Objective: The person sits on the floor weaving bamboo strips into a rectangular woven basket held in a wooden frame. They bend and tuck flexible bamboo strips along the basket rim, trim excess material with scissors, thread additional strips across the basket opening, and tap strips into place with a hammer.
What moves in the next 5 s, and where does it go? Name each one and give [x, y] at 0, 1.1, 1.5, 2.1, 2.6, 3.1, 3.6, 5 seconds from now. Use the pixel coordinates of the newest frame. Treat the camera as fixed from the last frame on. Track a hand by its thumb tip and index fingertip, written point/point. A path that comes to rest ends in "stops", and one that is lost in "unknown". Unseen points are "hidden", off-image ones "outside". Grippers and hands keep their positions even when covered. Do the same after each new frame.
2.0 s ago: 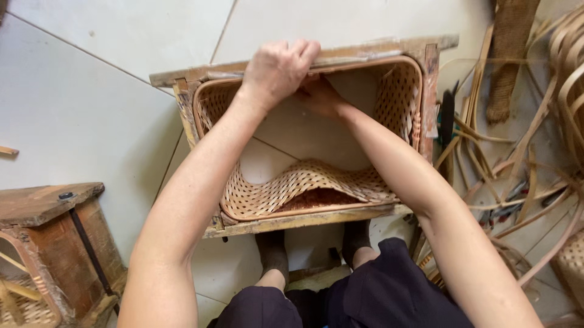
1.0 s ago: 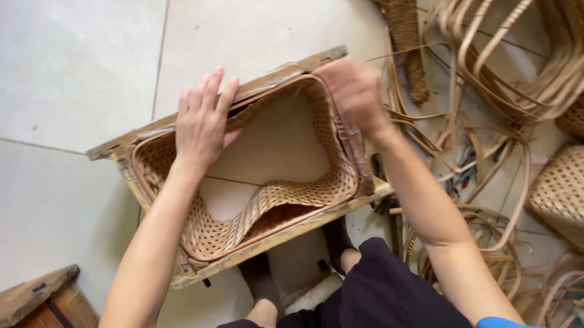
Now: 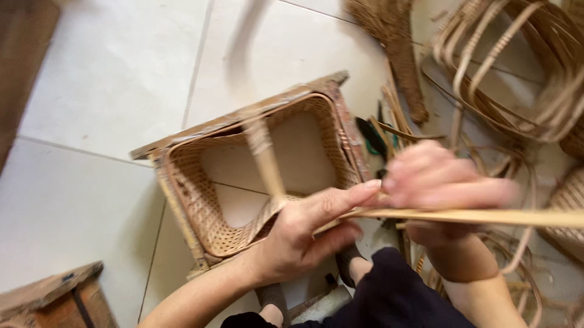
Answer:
bent bamboo strip hoop: [392, 214] [264, 104] [268, 130] [262, 128] [260, 125] [265, 131] [326, 188] [315, 192]
left hand: [348, 227]/[361, 185] [298, 197]/[303, 189] [299, 201]/[307, 195] [299, 201]/[306, 193] [299, 200]/[305, 194] [299, 197]/[304, 193] [297, 197]/[300, 189] [277, 203]/[280, 199]
right hand: [419, 217]/[412, 192] [302, 92]/[307, 85] [304, 122]/[299, 118] [299, 117]/[281, 117] [299, 114]/[280, 114] [306, 117]/[279, 122] [280, 102]/[281, 103] [337, 111]/[321, 84]

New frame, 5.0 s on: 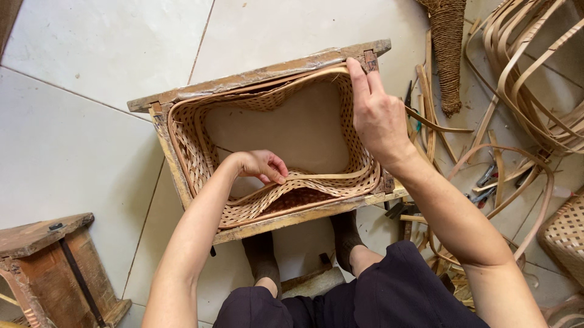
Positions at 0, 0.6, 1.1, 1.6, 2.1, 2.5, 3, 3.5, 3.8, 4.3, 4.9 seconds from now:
bent bamboo strip hoop: [324, 176] [318, 174] [318, 175] [321, 175] [320, 177] [290, 175] [276, 177] [285, 177] [289, 172] [316, 179] [317, 181]
left hand: [282, 182]/[285, 178] [283, 177]/[285, 175] [255, 117]/[256, 102] [260, 117]/[261, 115] [260, 115]/[260, 126] [260, 112]/[261, 119] [241, 187]/[235, 191] [269, 186]/[279, 177] [279, 170]/[283, 160] [297, 173]/[292, 155] [300, 232]/[297, 188]
right hand: [368, 93]/[357, 58] [373, 99]/[357, 73] [363, 105]/[348, 82] [365, 128]/[350, 96] [347, 136]/[329, 104] [294, 176]/[289, 171] [290, 179]/[280, 177] [294, 183]/[284, 179] [291, 165]/[287, 161] [358, 86]/[360, 25] [318, 104]/[299, 94]

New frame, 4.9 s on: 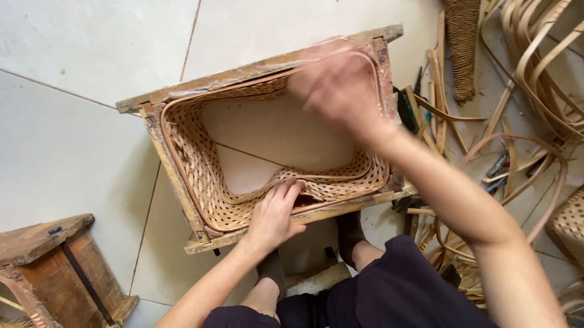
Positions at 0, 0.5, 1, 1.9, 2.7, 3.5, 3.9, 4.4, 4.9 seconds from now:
bent bamboo strip hoop: [319, 177] [271, 185] [275, 187] [265, 95] [282, 109] [476, 122] [490, 125] stops
woven bamboo basket: [276, 146] [288, 140] [292, 139] [285, 139] [277, 145] [282, 142] [278, 144] [279, 143] [282, 140]
left hand: [303, 229]/[300, 185] [307, 226]/[302, 191] [306, 225]/[304, 191] [296, 186]/[290, 176] [291, 185]/[287, 171] [265, 102]/[262, 91] [261, 106]/[255, 111] [311, 219]/[304, 170] [305, 226]/[308, 194]
right hand: [320, 96]/[299, 86] [284, 178]/[279, 176] [284, 180]/[280, 178] [284, 87]/[279, 90] [275, 103]/[276, 109] [555, 37]/[534, 27] [370, 65]/[358, 21] [371, 53]/[359, 22] [289, 180]/[279, 178]

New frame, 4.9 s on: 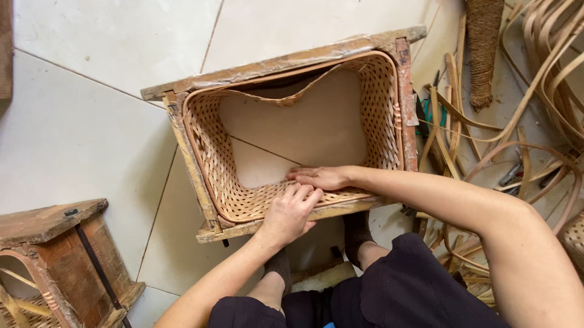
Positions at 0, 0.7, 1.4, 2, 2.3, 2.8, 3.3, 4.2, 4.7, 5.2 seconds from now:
bent bamboo strip hoop: [502, 135] [502, 135] [502, 135] [502, 135] [502, 135] [502, 135] [502, 135] [502, 135] [502, 135] [545, 71]
left hand: [312, 225]/[317, 193] [313, 225]/[313, 204] [309, 219]/[313, 202] [321, 224]/[313, 205] [304, 110]/[279, 61] [302, 87]/[277, 63] [275, 58]/[277, 59] [277, 63]/[279, 57] [294, 101]/[286, 57] [294, 124]/[293, 95]
right hand: [298, 179]/[287, 176] [294, 190]/[283, 181] [292, 185]/[281, 177] [265, 118]/[254, 107] [273, 116]/[268, 113] [271, 105]/[269, 110] [272, 104]/[270, 107] [276, 173]/[268, 162] [427, 103]/[429, 89] [544, 111]/[547, 102]

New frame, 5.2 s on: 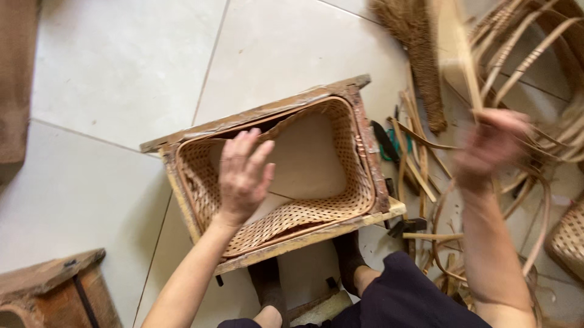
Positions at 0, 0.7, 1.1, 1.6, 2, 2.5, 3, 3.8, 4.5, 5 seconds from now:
bent bamboo strip hoop: [474, 100] [285, 95] [267, 136] [267, 134] [317, 207] [318, 198] [303, 200] [293, 203] [285, 204] [276, 207]
left hand: [275, 162]/[270, 138] [325, 201]/[329, 197] [319, 211]/[326, 204] [315, 213]/[320, 205] [297, 215]/[302, 208] [292, 200]/[294, 196] [246, 155]/[246, 142] [250, 147]/[252, 159] [243, 130]/[246, 149] [243, 216]/[240, 216]
right hand: [478, 131]/[479, 124] [359, 87]/[360, 79] [308, 124]/[309, 121] [299, 121]/[305, 118] [334, 102]/[337, 100] [352, 124]/[339, 113] [356, 157]/[334, 134] [341, 160]/[333, 141] [315, 184]/[318, 178] [294, 194]/[289, 195]

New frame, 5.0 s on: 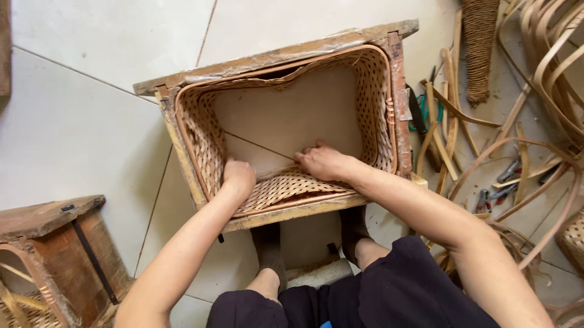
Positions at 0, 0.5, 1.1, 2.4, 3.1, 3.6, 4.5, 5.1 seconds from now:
bent bamboo strip hoop: [283, 170] [300, 168] [328, 169] [310, 171] [295, 175] [311, 172] stops
dark-bladed knife with wooden handle: [416, 112] [416, 112] [416, 112] [416, 112] [416, 112] [416, 112] [412, 112] [476, 214]
left hand: [247, 175]/[245, 175] [284, 177]/[290, 170] [301, 170]/[301, 166] [277, 106]/[275, 98] [296, 154]/[291, 136] [293, 211]/[294, 204] [326, 204]/[330, 195] [329, 218]/[332, 194]
right hand: [304, 159]/[297, 159] [322, 172]/[322, 172] [363, 160]/[370, 161] [315, 93]/[309, 89] [302, 191]/[301, 188] [311, 212]/[306, 196] [404, 110]/[414, 98] [393, 208]/[376, 181]

